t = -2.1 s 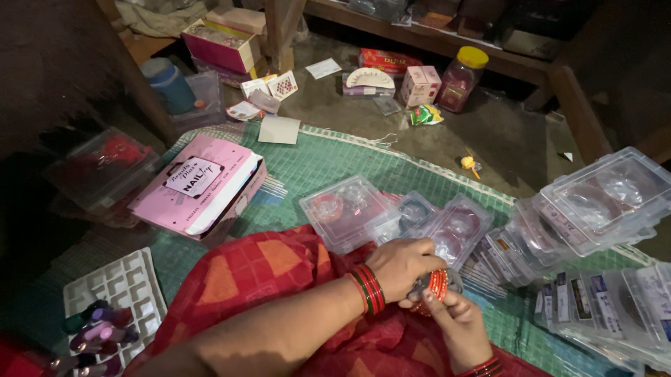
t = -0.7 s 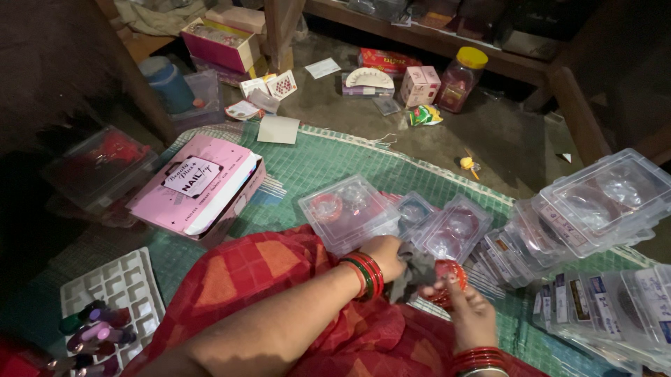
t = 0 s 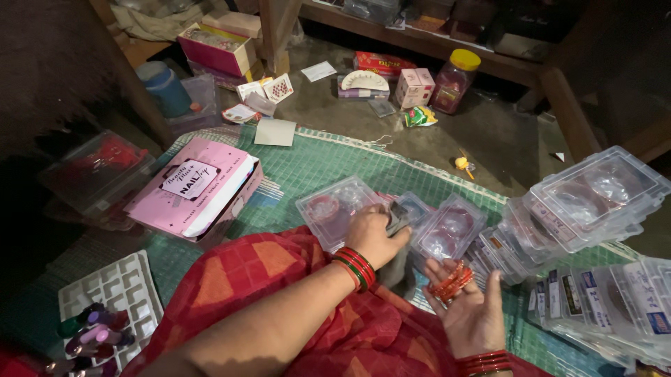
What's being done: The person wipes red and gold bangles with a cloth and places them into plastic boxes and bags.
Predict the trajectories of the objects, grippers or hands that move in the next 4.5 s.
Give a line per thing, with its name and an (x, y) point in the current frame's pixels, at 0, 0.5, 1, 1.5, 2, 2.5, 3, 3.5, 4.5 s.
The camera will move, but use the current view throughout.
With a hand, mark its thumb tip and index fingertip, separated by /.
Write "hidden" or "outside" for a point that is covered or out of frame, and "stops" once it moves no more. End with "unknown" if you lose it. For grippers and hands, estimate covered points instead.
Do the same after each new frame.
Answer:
stack of red and gold bangles: (452, 283) (437, 285) (423, 287) (422, 303) (436, 279) (427, 289) (433, 288) stops
grey wiping cloth: (396, 257) (439, 278) (391, 282) (449, 269) (398, 278) (383, 288) hidden hidden hidden
left hand: (407, 230)/(391, 229) (447, 291)/(442, 269) (416, 236)/(410, 246) (447, 280)/(447, 271) (415, 265)/(403, 267) (425, 272)/(431, 246) (417, 307)/(439, 264) (418, 314)/(443, 261) (423, 308)/(437, 262)
right hand: (499, 270)/(447, 262) (423, 304)/(425, 289) (407, 306)/(401, 295) (411, 312)/(409, 297) (431, 290)/(422, 276) (491, 272)/(425, 268) (503, 272)/(421, 268) (507, 271)/(421, 268) (502, 274)/(420, 272)

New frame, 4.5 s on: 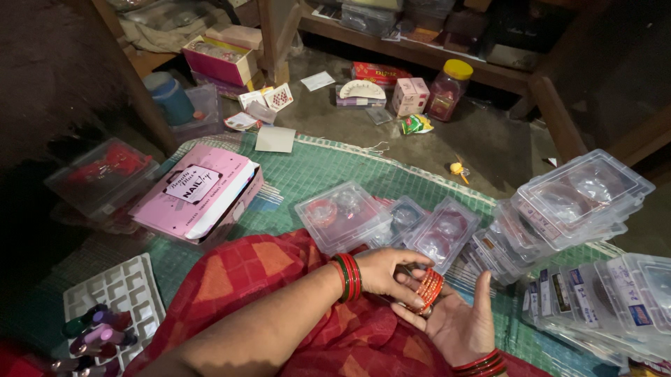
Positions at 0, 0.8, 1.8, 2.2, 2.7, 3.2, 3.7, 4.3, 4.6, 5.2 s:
stack of red and gold bangles: (427, 291) (427, 293) (430, 300) (425, 298) (424, 300) (425, 299) (418, 271) (412, 290) stops
left hand: (417, 307)/(432, 263) (418, 313)/(438, 271) (418, 322)/(444, 282) (423, 310)/(439, 280) (423, 311)/(439, 283) (420, 318)/(442, 288) (421, 286)/(433, 259) (414, 301)/(426, 281) (417, 302)/(431, 272) (417, 303)/(431, 265)
right hand: (493, 273)/(415, 273) (497, 275)/(413, 275) (496, 271)/(410, 275) (482, 272)/(405, 271) (472, 278)/(400, 281) (472, 281)/(398, 279) (435, 290)/(439, 269) (395, 319)/(430, 258) (394, 315)/(431, 262) (392, 314)/(428, 263)

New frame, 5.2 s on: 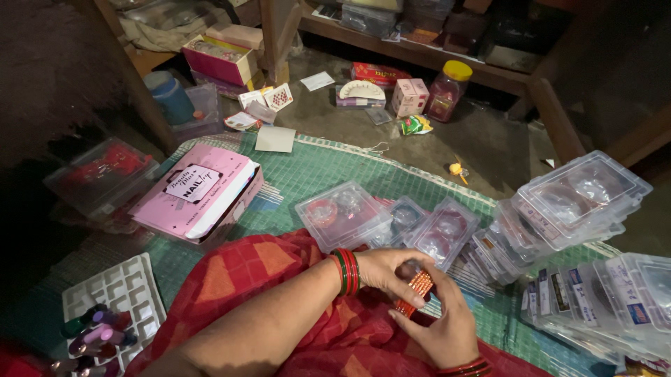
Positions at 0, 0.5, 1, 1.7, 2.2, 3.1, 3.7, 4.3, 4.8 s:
stack of red and gold bangles: (414, 293) (418, 292) (455, 288) (485, 279) (480, 269) (452, 284) (434, 288) (431, 286) (435, 282)
small clear plastic bag: hidden hidden hidden hidden hidden (409, 242) (409, 256) (409, 246) (419, 247)
left hand: (417, 303)/(432, 265) (421, 303)/(431, 268) (408, 303)/(438, 275) (436, 322)/(438, 325) outside (396, 245)/(392, 231) (405, 230)/(399, 236) (381, 208)/(379, 201) (410, 241)/(400, 237)
right hand: (393, 314)/(428, 263) (397, 311)/(427, 266) (459, 290)/(453, 268) (495, 277)/(481, 260) (499, 276)/(475, 240) (462, 289)/(450, 266) (431, 294)/(428, 270) (423, 296)/(426, 269) (430, 288)/(433, 266)

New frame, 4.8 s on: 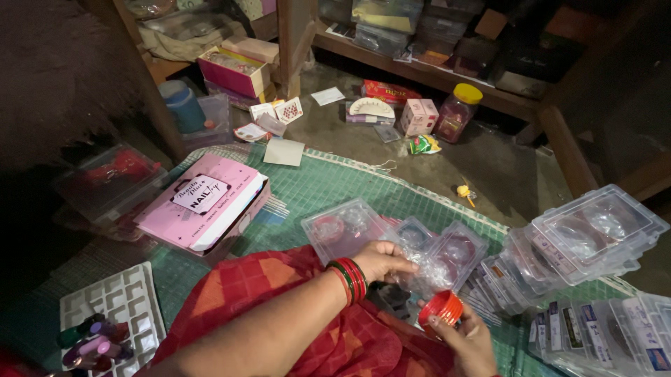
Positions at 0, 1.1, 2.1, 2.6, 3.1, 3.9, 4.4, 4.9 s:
stack of red and gold bangles: (440, 312) (420, 316) (419, 319) (415, 323) (417, 320) (426, 321) (431, 323) (438, 319)
small clear plastic bag: (425, 274) (424, 270) (410, 271) (413, 263) (412, 267) (412, 269) (409, 274) (407, 270)
left hand: (416, 267)/(406, 262) (422, 279)/(420, 268) (406, 257)/(390, 229) (407, 272)/(400, 229) (406, 280)/(415, 234) (406, 282)/(419, 247) (405, 289)/(422, 250) (402, 274)/(408, 246)
right hand: (434, 318)/(438, 294) (402, 334)/(426, 293) (399, 338)/(423, 289) (393, 340)/(419, 288) (399, 340)/(418, 289) (417, 334)/(421, 300) (435, 326)/(421, 303) (444, 318)/(430, 297)

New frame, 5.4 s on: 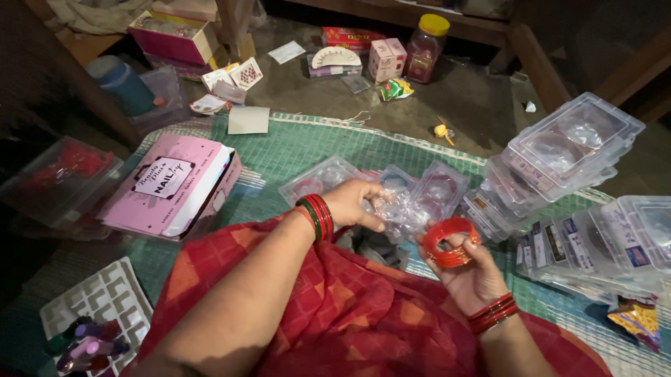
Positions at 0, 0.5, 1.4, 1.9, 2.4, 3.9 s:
stack of red and gold bangles: (451, 242) (447, 241) (430, 251) (420, 256) (423, 255) (427, 256)
small clear plastic bag: (403, 215) (401, 215) (389, 200) (408, 210) (397, 204) (378, 237)
left hand: (383, 230)/(397, 207) (393, 239)/(399, 221) (387, 200)/(385, 206) (391, 203)/(397, 210) (378, 194)/(376, 191) (377, 227)/(386, 219)
right hand: (468, 239)/(445, 230) (463, 236)/(443, 231) (439, 248)/(418, 232) (424, 258)/(407, 237) (426, 258)/(410, 238) (429, 259)/(413, 238)

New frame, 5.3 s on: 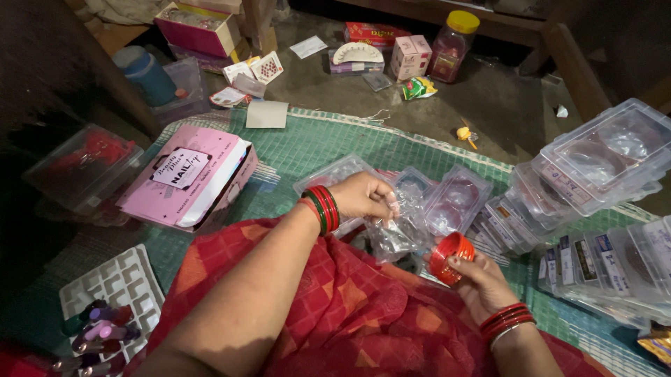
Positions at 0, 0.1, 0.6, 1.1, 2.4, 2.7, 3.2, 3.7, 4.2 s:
stack of red and gold bangles: (451, 259) (451, 259) (456, 257) (456, 255) (445, 253) (458, 243) (459, 241) (460, 238) (450, 239)
small clear plastic bag: (398, 230) (398, 229) (398, 222) (398, 224) (421, 237) (426, 238) (440, 222) stops
left hand: (389, 216)/(395, 215) (389, 218)/(393, 212) (388, 197)/(387, 195) (372, 201)/(380, 202) (406, 234)/(421, 226) (414, 241)/(431, 224) (427, 248)/(435, 242) (425, 233)/(437, 237) (436, 235)/(438, 237)
right hand: (453, 258)/(442, 242) (454, 255)/(442, 242) (458, 254)/(447, 241) (460, 256)/(447, 239) (447, 262)/(444, 238) (446, 249)/(459, 222) (431, 251)/(470, 217) (432, 249)/(468, 217) (426, 253)/(460, 219)

